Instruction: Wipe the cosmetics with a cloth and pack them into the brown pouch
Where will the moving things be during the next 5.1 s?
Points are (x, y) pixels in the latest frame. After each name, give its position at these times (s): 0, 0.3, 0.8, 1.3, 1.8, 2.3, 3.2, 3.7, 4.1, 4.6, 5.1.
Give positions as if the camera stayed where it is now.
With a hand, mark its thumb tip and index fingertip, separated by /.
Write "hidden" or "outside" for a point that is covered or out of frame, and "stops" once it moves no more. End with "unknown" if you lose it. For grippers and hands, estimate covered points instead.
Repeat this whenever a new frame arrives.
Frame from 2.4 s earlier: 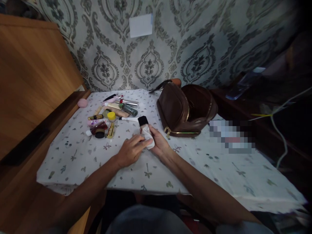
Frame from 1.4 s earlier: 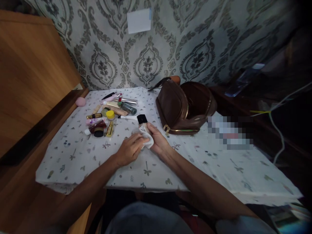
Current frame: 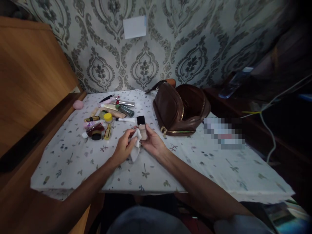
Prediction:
foundation bottle with black cap: (142, 128) (144, 127) (140, 124) (144, 123) (141, 127) (142, 124) (140, 127) (137, 135) (137, 128) (137, 135) (143, 128)
white wiping cloth: (136, 144) (140, 151) (131, 144) (133, 132) (132, 135) (129, 134) (136, 139) (127, 130) (138, 139) (125, 129) (141, 144)
left hand: (137, 137)/(138, 133) (143, 140)/(143, 137) (138, 134)/(138, 133) (137, 138)/(131, 127) (131, 134)/(130, 132) (127, 131)/(132, 126) (135, 139)/(140, 135) (126, 130)/(124, 124) (136, 139)/(137, 137) (124, 128)/(123, 124) (140, 143)/(140, 140)
right hand: (143, 123)/(139, 125) (146, 122)/(139, 124) (140, 126)/(140, 122) (142, 125)/(143, 119) (142, 125)/(144, 124) (144, 123)/(146, 122) (141, 126)/(141, 123) (135, 132)/(135, 131) (140, 127)/(139, 130) (137, 130)/(136, 131) (143, 124)/(141, 128)

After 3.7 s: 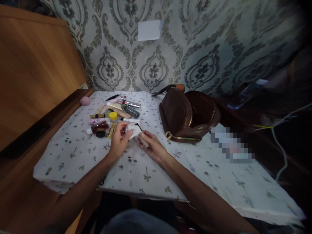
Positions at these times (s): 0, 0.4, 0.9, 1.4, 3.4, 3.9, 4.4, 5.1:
foundation bottle with black cap: (142, 136) (143, 130) (142, 137) (148, 130) (206, 112) (203, 112) (203, 111) hidden
white wiping cloth: (133, 131) (143, 141) (131, 130) (145, 146) hidden hidden (146, 148) (148, 148)
left hand: (132, 130)/(130, 125) (141, 141)/(142, 138) (130, 128)/(129, 125) (144, 146)/(145, 142) unknown
right hand: (141, 133)/(140, 133) (146, 129)/(144, 132) (142, 132)/(142, 133) (149, 126)/(146, 130) (205, 118)/(203, 109) (206, 116)/(202, 111) (208, 115)/(203, 110) (199, 131)/(202, 130)

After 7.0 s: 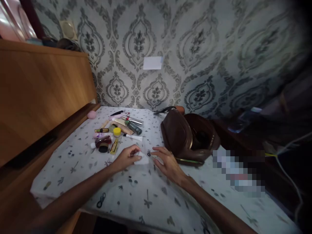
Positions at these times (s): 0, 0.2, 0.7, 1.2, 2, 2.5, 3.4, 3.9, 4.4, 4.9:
white wiping cloth: (142, 159) (137, 149) (133, 150) (135, 151) (136, 149) (136, 149) stops
left hand: (143, 157)/(140, 153) (136, 150)/(136, 147) (134, 150)/(136, 148) stops
right hand: (154, 157)/(150, 154) (145, 140)/(143, 137) (137, 133)/(137, 128) (133, 123)/(133, 123) (118, 112)/(119, 109) (120, 115)/(120, 115) (122, 117)/(124, 118) (121, 118)/(122, 116) (119, 124)/(120, 123) (116, 119)/(117, 116)

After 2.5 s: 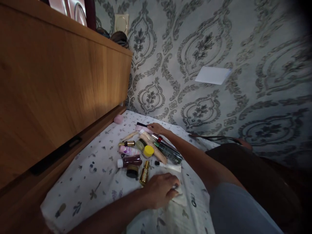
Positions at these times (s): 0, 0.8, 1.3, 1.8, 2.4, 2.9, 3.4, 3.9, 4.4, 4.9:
white wiping cloth: (177, 192) (179, 194) (177, 193) (178, 194) (177, 196) (184, 203) (182, 197) (187, 194) (192, 203) (197, 208)
cream tube with white cap: (146, 136) (146, 136) (146, 136) (147, 135) (151, 131) (170, 166) (182, 208) (185, 218) (196, 211) (195, 201)
left hand: (177, 193)/(178, 190) (176, 194)/(179, 189) (177, 194)/(180, 188) (177, 194)/(179, 189) (175, 193)/(179, 190) (185, 209)/(186, 204) (181, 191)/(183, 183) (185, 197)/(186, 184) (192, 207)/(191, 199) (194, 211)/(196, 200)
right hand: (148, 127)/(147, 126) (150, 130)/(152, 131) (150, 132)/(151, 129) (147, 139)/(148, 137) (150, 135)/(150, 131) (171, 162)/(168, 154) (179, 191)/(175, 192) (190, 206)/(184, 199) (199, 196)/(191, 194) (198, 195)/(193, 192)

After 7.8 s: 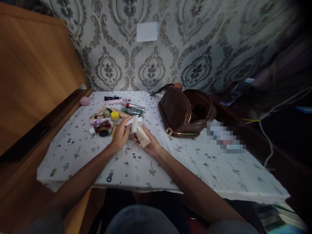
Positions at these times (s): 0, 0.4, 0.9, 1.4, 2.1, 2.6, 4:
white wiping cloth: (134, 123) (147, 141) (137, 125) (148, 143) (146, 141) (136, 125) (139, 130)
cream tube with white cap: (141, 134) (144, 127) (142, 134) (148, 126) (147, 125) (142, 131) (144, 136)
left hand: (131, 125)/(134, 117) (142, 140)/(149, 135) (134, 127)/(137, 120) (144, 141)/(151, 136) (143, 139)/(149, 135) (134, 127)/(137, 120) (138, 130)/(140, 123)
right hand: (142, 123)/(136, 129) (145, 121)/(139, 125) (142, 125)/(138, 126) (149, 121)/(143, 126) (148, 124)/(143, 122) (142, 126)/(141, 124) (141, 127)/(140, 127)

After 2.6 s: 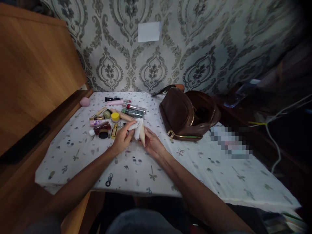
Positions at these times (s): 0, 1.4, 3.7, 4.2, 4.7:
white wiping cloth: (136, 127) (139, 132) hidden (134, 129) (186, 111)
cream tube with white cap: (142, 133) (145, 139) (139, 141) (153, 124) (240, 113)
right hand: (142, 128)/(141, 127) (141, 130)/(141, 129) (135, 142)/(137, 126) (164, 127)/(160, 128) (262, 122)/(245, 119)

